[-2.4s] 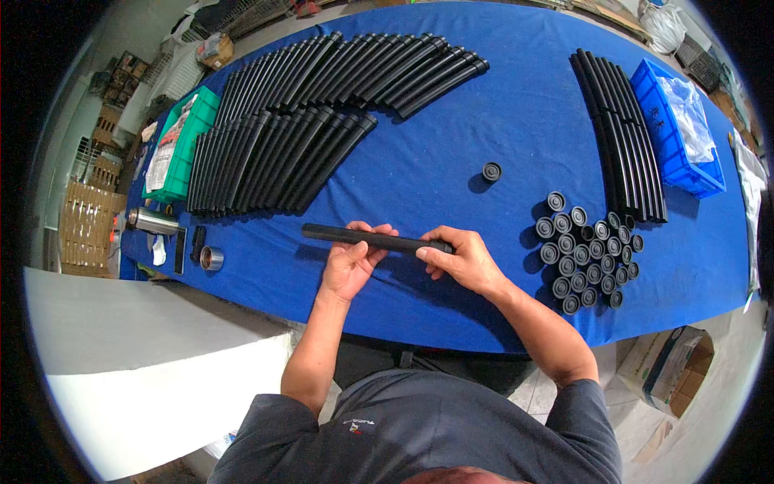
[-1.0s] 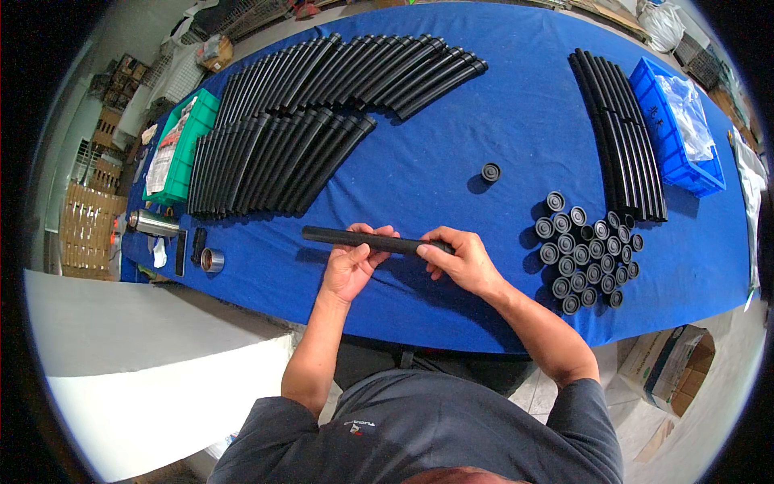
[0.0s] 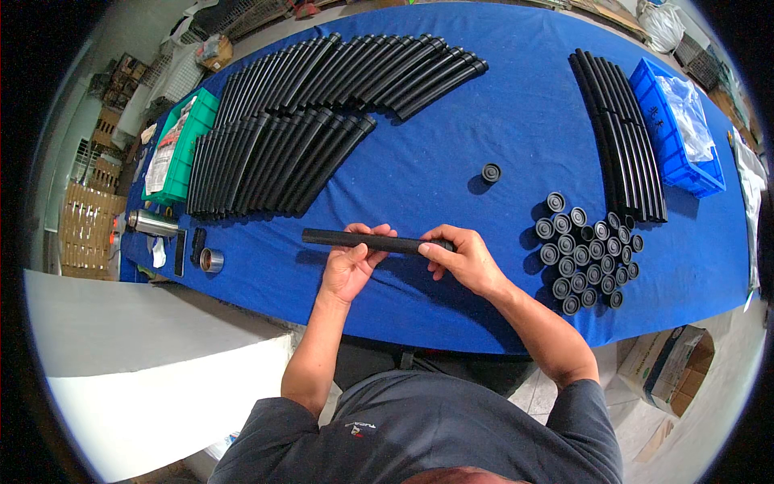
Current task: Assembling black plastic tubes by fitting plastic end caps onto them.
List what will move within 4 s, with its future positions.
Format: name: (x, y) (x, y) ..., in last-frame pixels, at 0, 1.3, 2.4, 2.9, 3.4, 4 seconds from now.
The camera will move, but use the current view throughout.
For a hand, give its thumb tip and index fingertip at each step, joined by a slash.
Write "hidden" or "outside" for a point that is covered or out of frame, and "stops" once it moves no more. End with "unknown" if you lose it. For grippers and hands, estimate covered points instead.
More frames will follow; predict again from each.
left hand: (362, 246)/(365, 228) (361, 244)/(364, 226) (365, 249)/(366, 229) (340, 235)/(353, 222) (313, 229)/(307, 216) (369, 251)/(368, 232)
right hand: (422, 253)/(421, 242) (422, 252)/(422, 241) (422, 252)/(422, 244) (430, 248)/(425, 232) (429, 243)/(424, 231) (423, 247)/(418, 224)

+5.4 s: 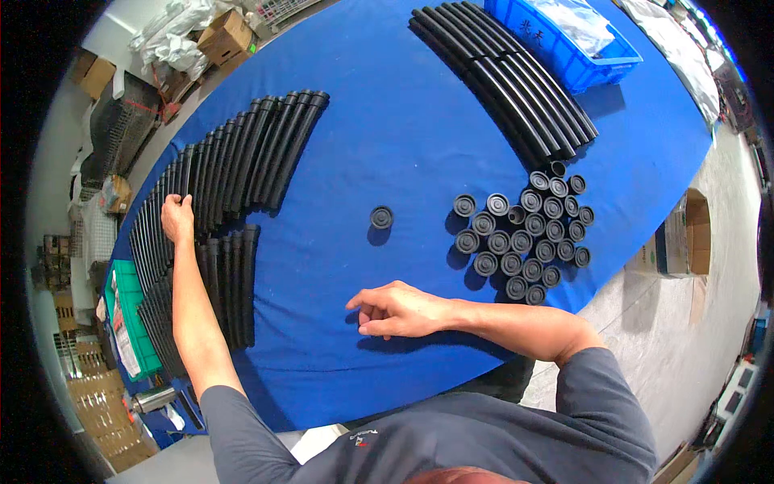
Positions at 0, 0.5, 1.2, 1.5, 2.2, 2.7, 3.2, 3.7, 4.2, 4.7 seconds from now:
black plastic tube: (437, 51) (437, 51) (437, 51) (428, 42) (395, 57) (394, 52) (389, 56) (390, 54) (385, 56) (381, 58)
black plastic tube: (439, 44) (439, 44) (439, 44) (435, 38) (408, 49) (406, 49) (401, 52) stops
left hand: (186, 196)/(176, 198) (188, 178)/(178, 175) (441, 52)/(436, 39) (458, 44)/(456, 36) (436, 45)/(431, 42) (443, 49)/(441, 36) (441, 47)/(436, 31) (447, 51)/(453, 31) (442, 46)/(450, 29) (452, 53)/(451, 41)
right hand: (364, 329)/(351, 309) (359, 330)/(351, 315) (353, 347)/(363, 336) stops

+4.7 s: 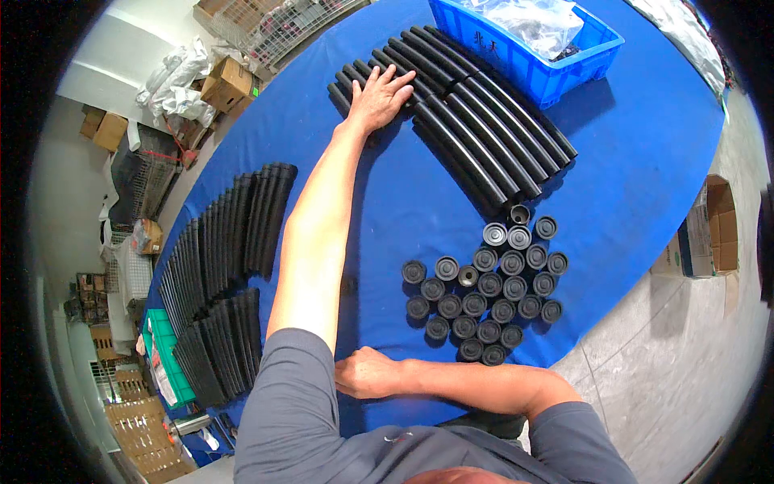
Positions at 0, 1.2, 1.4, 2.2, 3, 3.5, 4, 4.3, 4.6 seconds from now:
black plastic tube: (345, 110) (395, 208) (406, 186) (440, 191) stops
black plastic tube: (360, 102) (422, 183) (434, 186) (463, 194) stops
black plastic tube: (370, 93) (342, 125) (342, 125) (342, 125) (329, 126) (330, 120) (318, 168) (293, 234) (290, 287)
black plastic tube: (382, 88) (348, 111) (348, 111) (348, 111) (340, 119) (340, 115) (329, 164) (305, 230) (299, 283)
black plastic tube: hidden (358, 103) (358, 103) (358, 103) (351, 110) (350, 109) (341, 161) (315, 230) (309, 280)
black plastic tube: hidden (370, 97) (370, 97) (370, 97) (370, 97) (361, 102) (355, 156) (327, 223) (320, 275)
left hand: (411, 88)/(411, 73) (387, 214)/(408, 182) (397, 192)/(439, 178) (424, 182)/(458, 161) (382, 103)/(360, 86) (384, 113)/(370, 92) (359, 198)/(364, 166) (339, 263)/(340, 232) (338, 310)/(333, 281)
right hand: (338, 385)/(346, 378) (336, 379)/(342, 370) (336, 378)/(342, 368) (334, 378)/(341, 369) (335, 379)/(341, 370) (338, 380)/(346, 371) (342, 379)/(348, 370) (348, 393)/(354, 378) (353, 395)/(361, 380)

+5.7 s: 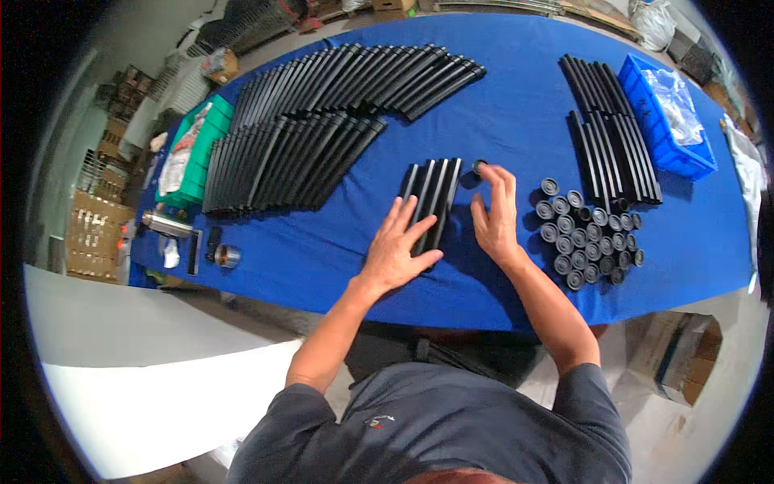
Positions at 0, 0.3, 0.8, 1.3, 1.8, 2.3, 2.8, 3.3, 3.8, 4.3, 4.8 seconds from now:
black plastic tube: (445, 204) (441, 212) (452, 218) stops
round black end cap: (549, 186) (549, 186) (549, 186) (549, 186) (555, 186) (552, 184) (553, 182) (525, 166) (514, 175) stops
round black end cap: (544, 209) (544, 209) (544, 209) (544, 209) (545, 205) (544, 204) (547, 201) (517, 185) (512, 192) stops
round black end cap: (560, 206) (560, 206) (560, 206) (560, 206) hidden hidden hidden hidden (562, 195) (541, 186) (536, 186)
left hand: (435, 255)/(431, 217) (425, 244)/(420, 212) (430, 243)/(424, 220) (430, 235)/(422, 216) (429, 235)/(422, 219) (429, 236)/(424, 218) (432, 236)/(427, 220) (432, 234)/(428, 219) (427, 235)/(423, 219) (428, 234)/(426, 219) (416, 231)/(418, 217)
right hand: (476, 198)/(478, 171) (482, 191)/(494, 151) (485, 182)/(482, 157) (490, 198)/(494, 156) (544, 219)/(542, 182) (536, 218)/(542, 195) (550, 213)/(548, 196) (522, 198)/(522, 181) (556, 206)/(566, 189) (544, 195)/(540, 168) (492, 189)/(494, 162)

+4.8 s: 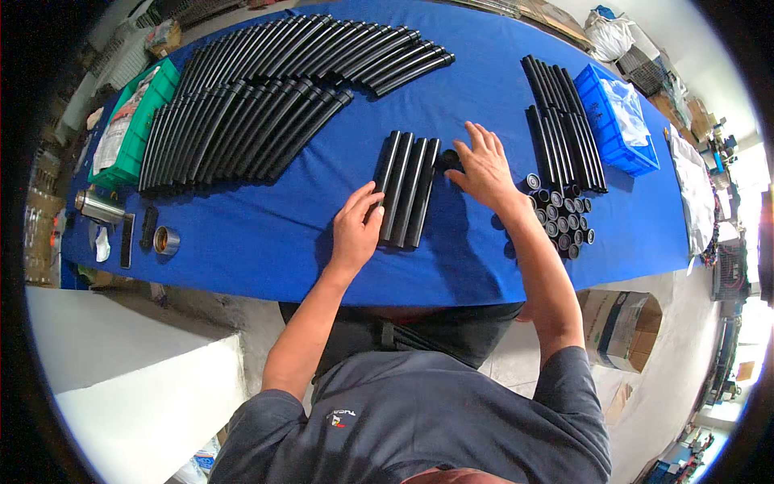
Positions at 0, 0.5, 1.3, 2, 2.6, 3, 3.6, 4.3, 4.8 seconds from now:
black plastic tube: (385, 184) (384, 184) (351, 182) (372, 276) (374, 277) (374, 271) (369, 270) (379, 269) (372, 263)
round black end cap: (450, 160) (462, 206) (456, 211) stops
left hand: (380, 208)/(380, 194) (373, 207)/(376, 194) (351, 175)/(338, 149) (319, 274)/(334, 263) (320, 282)/(334, 270) (325, 274)/(344, 269) (324, 271)/(333, 253) (333, 277)/(342, 259) (340, 269)/(353, 255)
right hand: (454, 170)/(459, 144) (459, 216)/(465, 192) (385, 304)/(385, 282) (370, 301)/(366, 266) (369, 295)/(369, 263) (372, 286)/(371, 261) (369, 297)/(371, 268) (372, 294)/(372, 254) (370, 290)/(369, 265)

